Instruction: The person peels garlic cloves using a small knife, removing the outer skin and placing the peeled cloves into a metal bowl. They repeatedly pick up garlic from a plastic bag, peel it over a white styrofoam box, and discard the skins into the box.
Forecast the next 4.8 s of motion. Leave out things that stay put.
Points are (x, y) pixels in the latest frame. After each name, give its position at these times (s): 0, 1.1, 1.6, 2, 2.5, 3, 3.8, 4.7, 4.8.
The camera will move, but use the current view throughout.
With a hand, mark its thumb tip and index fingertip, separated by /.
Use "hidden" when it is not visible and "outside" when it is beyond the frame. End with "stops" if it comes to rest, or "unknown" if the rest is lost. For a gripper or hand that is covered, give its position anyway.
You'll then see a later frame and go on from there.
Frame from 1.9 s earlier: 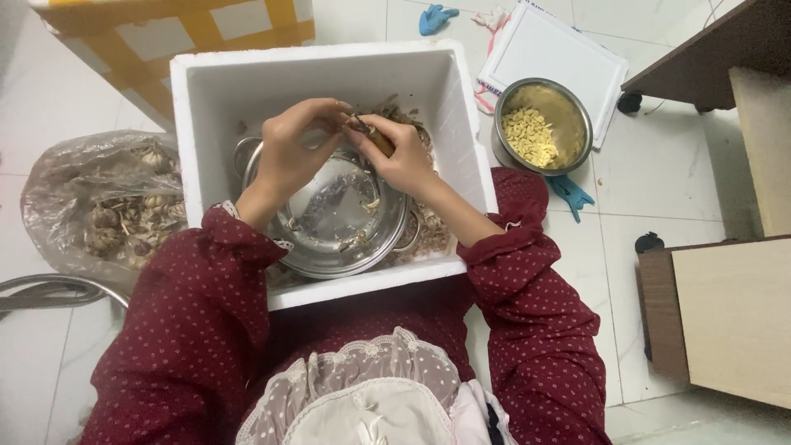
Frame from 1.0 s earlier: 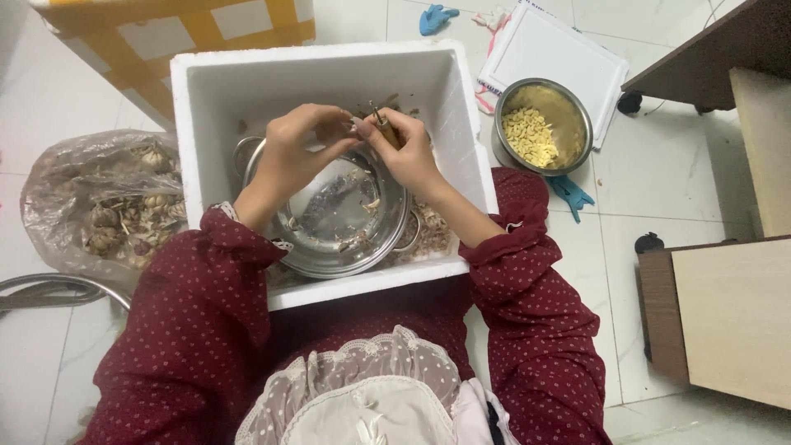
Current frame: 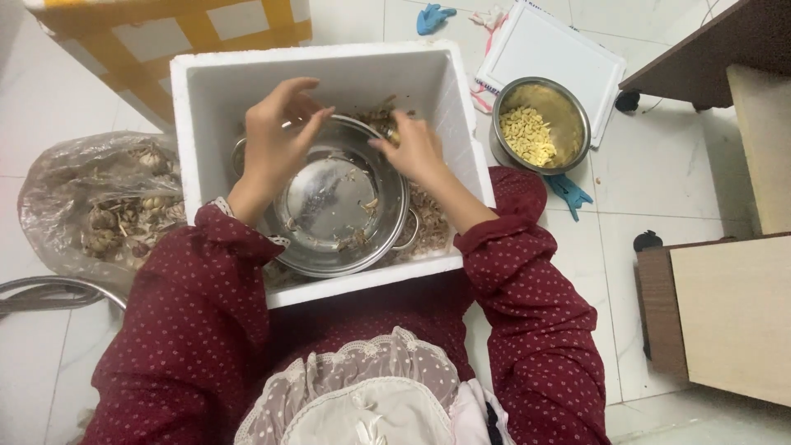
steel pot with two handles: (329, 195) (326, 170) (326, 171) (316, 152) (316, 105) (324, 78) (332, 91) (331, 184) (327, 178)
small wooden-handled knife: (392, 133) (386, 133) (383, 130) (389, 146) (411, 156) (435, 160) (450, 125) (371, 131) (364, 144)
left hand: (328, 112)/(319, 81) (329, 217)/(339, 212) (337, 210)/(342, 204) (338, 143)/(336, 133) (336, 132)/(327, 125) (336, 142)/(332, 103) (342, 133)/(343, 119) (310, 105)/(306, 111) (266, 120)/(259, 114)
right hand: (372, 141)/(395, 115) (385, 136)/(371, 107) (386, 137)/(374, 111) (387, 125)/(366, 105) (401, 114)/(395, 97) (426, 110)/(436, 95) (431, 93)/(442, 67) (379, 140)/(368, 111) (369, 151)/(352, 126)

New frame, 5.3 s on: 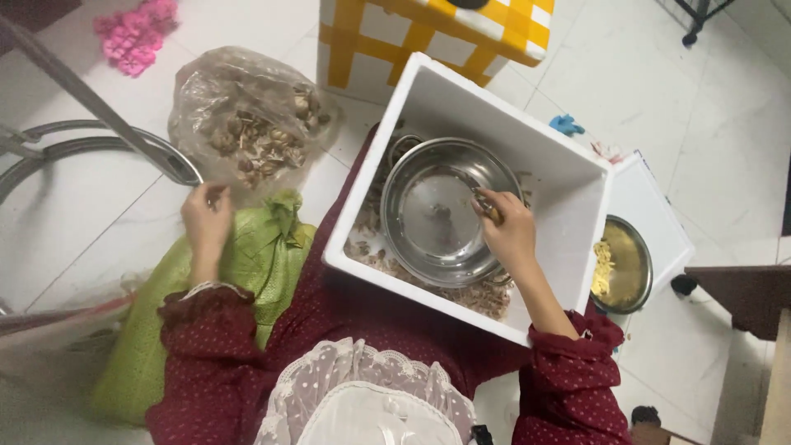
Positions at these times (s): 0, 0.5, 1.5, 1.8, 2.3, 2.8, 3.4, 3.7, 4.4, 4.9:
left hand: (229, 193)/(226, 188) (266, 140)/(257, 115) (290, 154)/(275, 142) (274, 160)/(256, 145) (268, 145)/(245, 121) (313, 161)/(312, 154) (279, 142)/(264, 136) (273, 151)/(270, 148) (282, 174)/(274, 165) (285, 172)/(275, 167)
right hand: (480, 213)/(477, 192) (473, 213)/(465, 191) (473, 214)/(465, 192) (473, 214)/(466, 192) (473, 218)/(464, 195) (476, 219)/(466, 196) (471, 225)/(463, 204) stops

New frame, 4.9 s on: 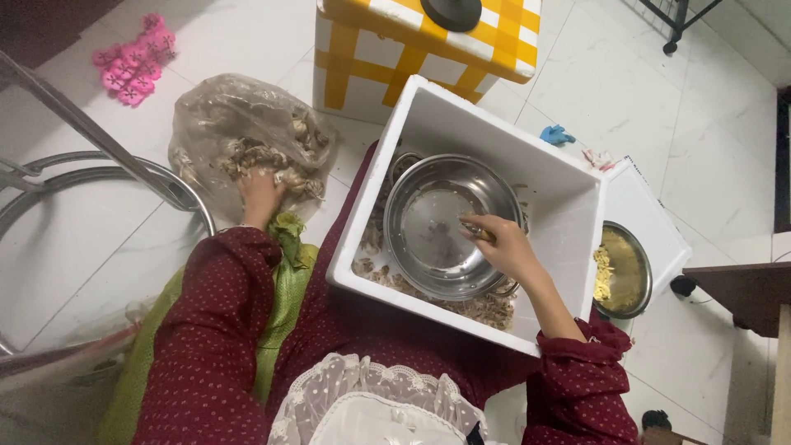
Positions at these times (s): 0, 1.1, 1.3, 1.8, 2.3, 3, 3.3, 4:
small wooden-handled knife: (477, 231) (480, 233) (493, 232) (494, 238) (493, 232) (513, 220) stops
handful of unpeeled garlic: (262, 173) (505, 219) (474, 241) (479, 267) stops
garlic clove: hidden hidden hidden hidden (469, 216) (499, 201) (500, 203) (502, 207)
left hand: (283, 183)/(273, 178) (476, 204)/(468, 215) (457, 233)/(443, 228) (461, 224)/(462, 224) (465, 227)/(467, 218) (495, 205)/(501, 195) (496, 205)/(498, 196) (497, 212)/(501, 203)
right hand: (467, 238)/(461, 219) (479, 244)/(474, 223) (495, 246)/(493, 229) (491, 247)/(493, 231) (490, 236)/(493, 220) (512, 223)/(515, 196) (510, 226)/(514, 198) (510, 221)/(511, 202)

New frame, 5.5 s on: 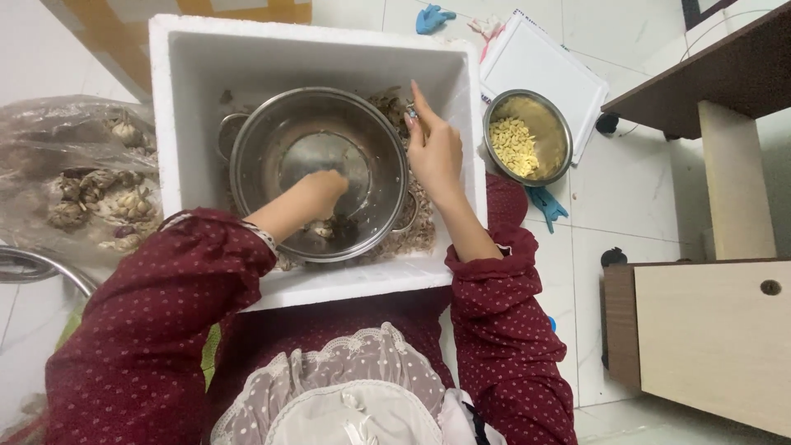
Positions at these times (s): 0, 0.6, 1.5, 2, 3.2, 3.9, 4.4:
small wooden-handled knife: (412, 116) (375, 131) (369, 131) (409, 118) (378, 127) (383, 118) (382, 117)
garlic clove: hidden (344, 113) (356, 118) (399, 105) hidden hidden hidden
left hand: (327, 205)/(335, 196) (345, 124)/(340, 112) (354, 128)/(351, 115) (337, 188)/(351, 166) (351, 121)/(351, 102) (359, 118)/(348, 104) (347, 126)/(353, 68)
right hand: (410, 121)/(411, 84) (370, 143)/(365, 100) (372, 137)/(361, 107) (414, 118)/(448, 74) (379, 134)/(367, 99) (382, 130)/(377, 95) (382, 130)/(378, 96)

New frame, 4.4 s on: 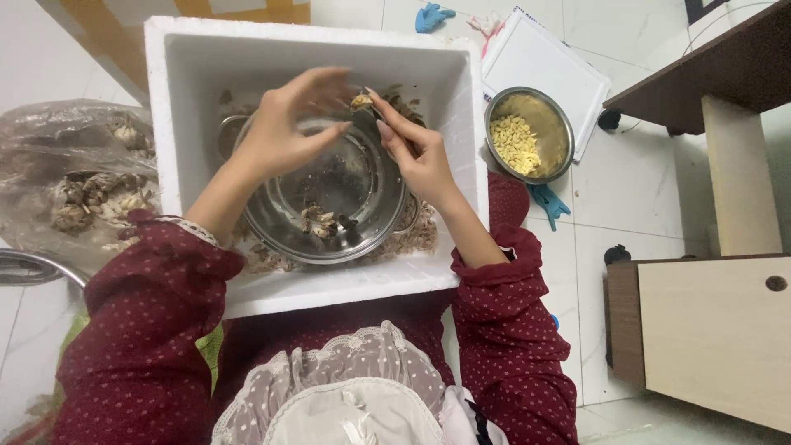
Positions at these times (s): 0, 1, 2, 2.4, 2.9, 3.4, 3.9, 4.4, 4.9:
small wooden-handled knife: (379, 119) (369, 126) (371, 127) (368, 125) (366, 129) (365, 131) (361, 136) (351, 139) (361, 135)
garlic clove: (361, 101) (349, 109) (353, 109) (355, 104) (352, 109) (352, 116) (349, 119) (342, 123) (342, 111)
left hand: (344, 129)/(349, 70) (343, 117)/(347, 100) (357, 127)/(359, 94) (347, 101)/(355, 90) (345, 97)/(356, 93) (346, 97)/(356, 97) (346, 99)/(356, 101) (333, 109)/(345, 111) (332, 95)/(345, 102)
right hand: (379, 132)/(375, 98) (379, 138)/(368, 104) (379, 135)/(367, 101) (372, 138)/(364, 99) (370, 142)/(361, 101) (367, 143)/(360, 101) (366, 148)/(357, 114) (357, 151)/(348, 121) (361, 141)/(350, 107)

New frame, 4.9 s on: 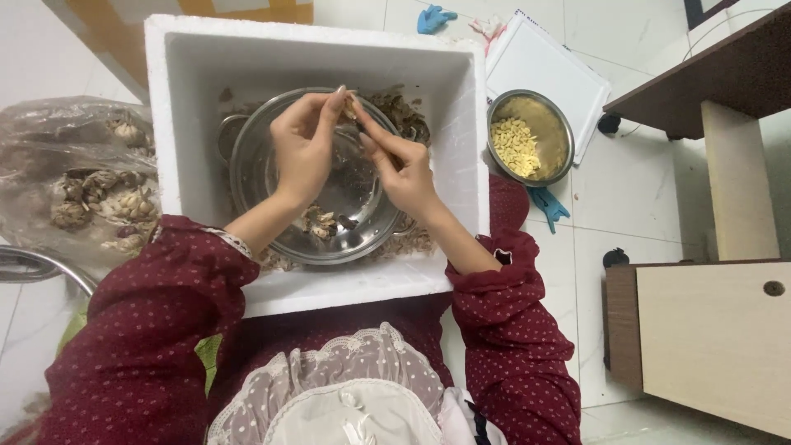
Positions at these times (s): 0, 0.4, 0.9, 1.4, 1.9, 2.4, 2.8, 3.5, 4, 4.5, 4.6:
steel pot with two handles: (318, 177) (318, 177) (318, 177) (318, 177) (318, 177) (318, 177) (318, 177) (318, 177) (318, 173) (323, 99) (321, 84)
small wooden-handled knife: (367, 133) (414, 123) (404, 135) (406, 132) (409, 132) (407, 131) (390, 129) (409, 130) (395, 139) (421, 199) (423, 203)
garlic clove: hidden hidden hidden (358, 137) (355, 126) (355, 122) (356, 112) hidden hidden hidden hidden
left hand: (339, 93)/(352, 100) (347, 128)/(350, 107) (329, 225)/(346, 211) (356, 144)/(361, 126) (355, 134)/(363, 104) (345, 134)/(360, 109) (353, 116)/(357, 88) (297, 59)/(280, 20) (307, 66)/(305, 39) (158, 16)/outside (154, 16)/outside
right hand: (367, 139)/(357, 105) (412, 120)/(441, 75) (400, 136)/(400, 108) (399, 132)/(401, 105) (399, 128)/(405, 96) (399, 131)/(402, 104) (375, 138)/(379, 101) (387, 134)/(410, 97) (392, 155)/(391, 134) (406, 172)/(411, 145) (415, 172)/(419, 151)

